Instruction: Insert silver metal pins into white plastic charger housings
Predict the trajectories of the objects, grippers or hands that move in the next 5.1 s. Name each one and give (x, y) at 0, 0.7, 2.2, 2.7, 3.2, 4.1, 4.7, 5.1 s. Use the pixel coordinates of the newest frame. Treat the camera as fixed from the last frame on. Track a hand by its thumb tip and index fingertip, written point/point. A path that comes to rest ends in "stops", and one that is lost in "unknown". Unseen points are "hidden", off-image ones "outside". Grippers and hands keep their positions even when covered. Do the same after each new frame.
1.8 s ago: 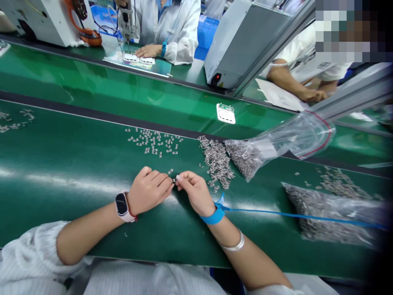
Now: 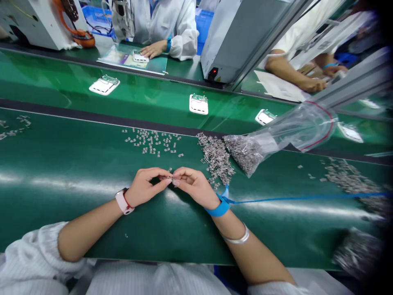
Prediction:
left hand: (170, 180)/(173, 178) (171, 181)/(172, 180) (171, 185)/(171, 183) (170, 183)/(169, 185) stops
right hand: (173, 181)/(172, 178) (172, 183)/(173, 183) (175, 185)/(176, 179) (175, 184)/(175, 185) (173, 180)/(172, 183) (177, 186)/(170, 189) (170, 187)/(169, 182) (175, 184)/(173, 182)

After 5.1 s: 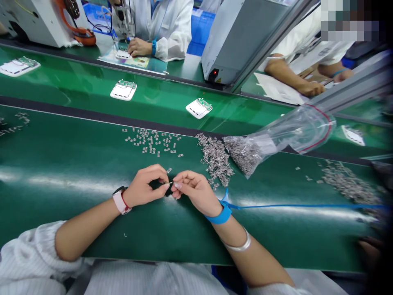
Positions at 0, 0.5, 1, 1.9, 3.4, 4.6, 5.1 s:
tangled silver metal pins: (171, 184) (169, 186) (170, 183) (169, 184) (187, 172) (174, 176) (169, 173)
left hand: (168, 184)/(168, 187) (168, 186)/(165, 192) (168, 182)/(164, 189) (167, 185)/(162, 190) (166, 171)/(169, 167) (171, 179)/(172, 180) (167, 174)/(167, 175)
right hand: (175, 184)/(173, 182) (177, 194)/(169, 196) (173, 188)/(169, 184) (176, 186)/(170, 189) (189, 174)/(186, 171) (179, 177)/(178, 181) (187, 168)/(186, 171)

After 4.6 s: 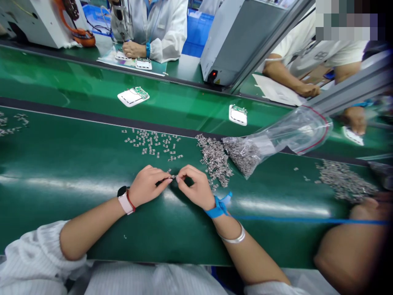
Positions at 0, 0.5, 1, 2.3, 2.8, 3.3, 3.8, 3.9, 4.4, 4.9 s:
left hand: (171, 180)/(171, 181) (167, 175)/(167, 176) (162, 162)/(166, 156) (170, 182)/(171, 170) (169, 182)/(174, 174) (170, 184)/(176, 178) (178, 185)/(184, 179) (179, 180)/(186, 174) (181, 169)/(178, 170) (180, 173)/(179, 161)
right hand: (178, 178)/(178, 182) (186, 169)/(186, 173) (193, 155)/(191, 151) (202, 160)/(202, 156) (204, 166)/(199, 164) (199, 171)/(195, 173) (192, 162)/(188, 153) (194, 164)/(190, 158) (195, 170)/(193, 171) (193, 162)/(193, 165)

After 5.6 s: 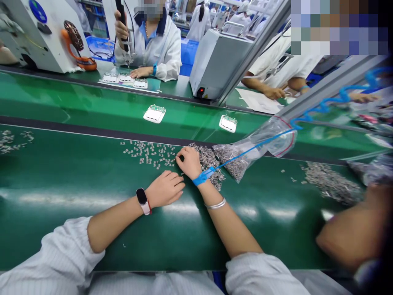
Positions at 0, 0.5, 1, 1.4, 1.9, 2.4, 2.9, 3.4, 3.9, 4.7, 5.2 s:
left hand: (183, 192)/(184, 186) (183, 196)/(187, 184) (182, 189)/(185, 178) (181, 189)/(183, 178) (180, 186)/(183, 179) (183, 192)/(187, 180) (176, 185)/(182, 184) (175, 179)/(179, 180) (176, 174)/(175, 169) (153, 169)/(155, 169) (152, 167)/(154, 167)
right hand: (178, 156)/(178, 157) (184, 154)/(180, 153) (191, 164)/(190, 163) (193, 176)/(192, 176) (196, 176)/(193, 176) (191, 162)/(188, 161) (183, 159)/(183, 160) (180, 165)/(178, 162) (179, 176)/(176, 174) (172, 193)/(168, 196) (193, 152)/(189, 151)

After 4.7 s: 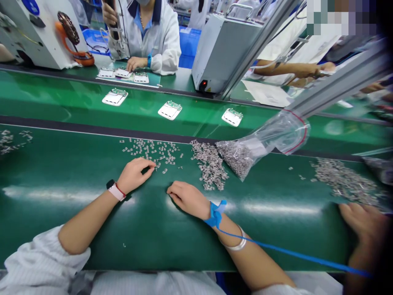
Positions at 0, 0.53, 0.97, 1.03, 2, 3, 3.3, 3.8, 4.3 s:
white plastic charger housing: hidden hidden (319, 228) (319, 228) (308, 229) (159, 201) (157, 203) (156, 207) (156, 203)
silver metal pin: hidden hidden hidden hidden hidden hidden (181, 176) (171, 192) (168, 192)
left hand: (154, 168)/(156, 167) (152, 166)/(155, 166) (155, 167)/(158, 165) (155, 168)/(158, 166) (158, 175)/(156, 182) (176, 222)/(174, 214) (174, 215)/(174, 207) (169, 197)/(170, 195) (170, 206)/(169, 203)
right hand: (172, 193)/(169, 195) (195, 150)/(191, 149) (195, 170)/(189, 165) (194, 170)/(189, 165) (297, 218)/(302, 215) (179, 167)/(177, 168) (181, 174)/(180, 176) (174, 192)/(173, 192) (172, 190)/(169, 192)

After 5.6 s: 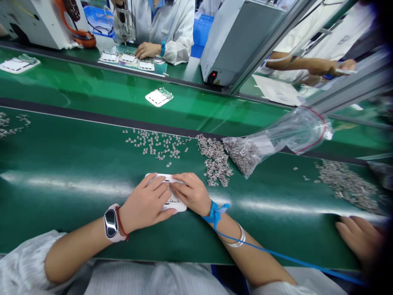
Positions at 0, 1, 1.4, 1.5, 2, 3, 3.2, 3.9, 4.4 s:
white plastic charger housing: (166, 193) (111, 195) (6, 179) (6, 179) (6, 179) (6, 179) (6, 179) (6, 179) hidden
white plastic charger housing: hidden (311, 205) (311, 205) (311, 205) (273, 220) (156, 200) (157, 204) (157, 204) (157, 196)
silver metal pin: hidden hidden hidden hidden hidden (175, 171) (166, 187) (164, 190) hidden
left hand: (176, 209)/(169, 196) (117, 198)/(117, 190) (117, 184)/(117, 175) (137, 186)/(139, 179) (163, 204)/(169, 200) (166, 223)/(167, 216) (165, 199)/(165, 193) (161, 192)/(162, 191) (168, 217)/(170, 206)
right hand: (174, 187)/(170, 187) (186, 183)/(184, 170) (238, 186)/(249, 174) (250, 189)/(265, 178) (273, 231)/(273, 221) (175, 170)/(171, 169) (174, 189)/(165, 188) (170, 189)/(167, 191) (168, 184)/(166, 186)

